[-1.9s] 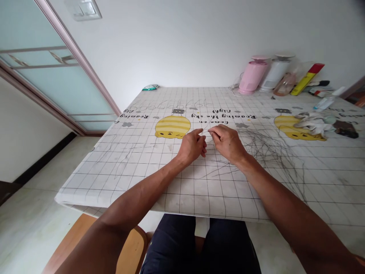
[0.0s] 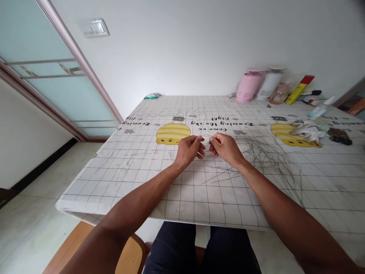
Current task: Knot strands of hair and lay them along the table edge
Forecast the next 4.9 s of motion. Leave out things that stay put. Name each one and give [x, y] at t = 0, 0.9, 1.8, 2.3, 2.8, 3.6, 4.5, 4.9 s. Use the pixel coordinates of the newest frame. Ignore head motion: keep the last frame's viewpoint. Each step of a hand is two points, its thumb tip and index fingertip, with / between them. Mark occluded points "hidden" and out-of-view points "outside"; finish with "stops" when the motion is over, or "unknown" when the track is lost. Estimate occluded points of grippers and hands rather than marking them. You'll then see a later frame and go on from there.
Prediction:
thin dark hair strand: [206, 140] [221, 115] hidden hidden hidden hidden hidden hidden
thin dark hair strand: hidden hidden hidden hidden hidden [284, 126] [286, 116] [215, 124]
left hand: [203, 134]/[205, 141] [196, 132]/[196, 144] [194, 131]/[195, 142] [190, 131]/[190, 140] [191, 131]/[191, 139] [196, 131]/[194, 140] [193, 130]/[193, 136] [208, 138]/[206, 127]
right hand: [207, 138]/[210, 145] [220, 115]/[220, 118] [208, 106]/[207, 110] unknown

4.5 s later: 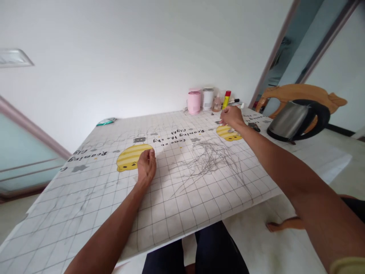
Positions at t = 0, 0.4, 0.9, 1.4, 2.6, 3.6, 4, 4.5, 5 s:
thin dark hair strand: [220, 123] [171, 140] [163, 148] [163, 150] [163, 157] stops
left hand: [153, 150]/[156, 155] [165, 154]/[163, 145] [149, 147]/[159, 151] [150, 147]/[158, 153] [160, 151]/[162, 156] [161, 156]/[161, 153] [161, 159]/[161, 153] [163, 160]/[165, 157] [163, 162]/[167, 162]
right hand: [220, 116]/[218, 116] [175, 135]/[176, 133] [170, 147]/[169, 147] [165, 148]/[170, 150] [163, 157]/[166, 153] [168, 157]/[162, 153] [170, 158]/[163, 156] [171, 159]/[163, 159] [173, 161]/[167, 159]

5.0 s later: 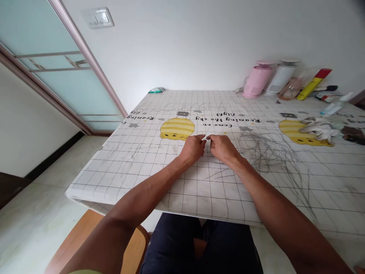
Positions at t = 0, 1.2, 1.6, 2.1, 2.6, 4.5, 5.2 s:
thin dark hair strand: [206, 139] [207, 132] [205, 134] [208, 134] [212, 130] hidden hidden
left hand: [204, 141]/[208, 142] [203, 137]/[202, 147] [202, 135]/[205, 142] [204, 131]/[206, 136] [199, 123]/[202, 133] [204, 130]/[204, 137] [205, 132]/[203, 138]
right hand: [213, 143]/[206, 140] [209, 127]/[210, 134] [208, 136]/[203, 136] [209, 131]/[209, 138] [214, 128]/[215, 133] unknown

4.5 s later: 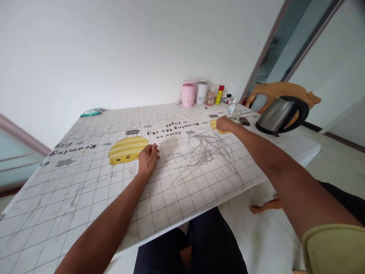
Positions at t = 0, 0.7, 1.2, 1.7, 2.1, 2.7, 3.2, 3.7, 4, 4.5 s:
thin dark hair strand: hidden [213, 118] [218, 107] [157, 137] [154, 143] [158, 145] [158, 145] [158, 147] [157, 148] [160, 150]
left hand: [156, 144]/[159, 150] [158, 146]/[159, 151] [154, 145]/[156, 149] [156, 140]/[155, 136] [148, 138]/[152, 140] [153, 140]/[156, 143] [153, 141]/[155, 144] [152, 143]/[155, 144] [152, 148]/[154, 144] [155, 151]/[155, 145]

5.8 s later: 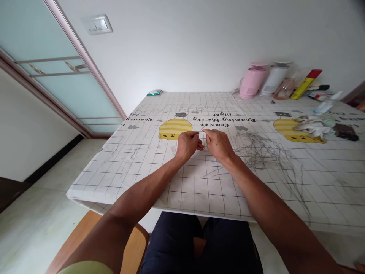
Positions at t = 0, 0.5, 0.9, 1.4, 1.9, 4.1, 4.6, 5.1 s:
thin dark hair strand: [201, 133] [203, 133] [205, 132] [207, 132] [205, 133] [241, 110] hidden hidden
left hand: [199, 135]/[202, 134] [202, 136]/[203, 133] [202, 133]/[205, 136] [210, 137]/[209, 141] [208, 134]/[207, 141] [198, 127]/[200, 136] [198, 127]/[199, 136] [201, 127]/[199, 136]
right hand: [208, 135]/[202, 136] [210, 135]/[205, 137] [208, 134]/[203, 135] [208, 128]/[212, 128] [209, 123]/[211, 126] [237, 108]/[242, 107] unknown

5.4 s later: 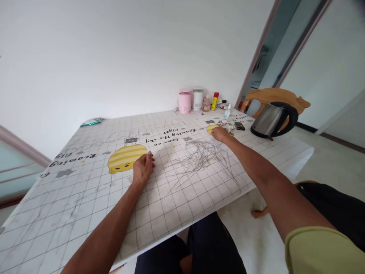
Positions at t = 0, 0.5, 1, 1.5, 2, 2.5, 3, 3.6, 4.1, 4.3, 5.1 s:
thin dark hair strand: [213, 135] [192, 123] [153, 152] [158, 152] [160, 155] [162, 153] [159, 156] stops
left hand: [153, 150]/[155, 158] [149, 148]/[156, 155] [151, 152]/[154, 154] [153, 154]/[157, 154] [160, 157]/[164, 158] [161, 154]/[162, 155] [156, 155]/[156, 154] [158, 157]/[157, 153] [158, 158]/[158, 153] [157, 159]/[160, 154] [159, 161]/[163, 160]
right hand: [214, 134]/[213, 137] [193, 124]/[192, 127] [158, 152]/[153, 152] [162, 149]/[160, 153] [160, 150]/[160, 152] [162, 149]/[165, 150] [160, 154]/[160, 149] [165, 154]/[159, 149] [166, 155]/[160, 153] [166, 156]/[160, 156] [168, 157]/[164, 161]

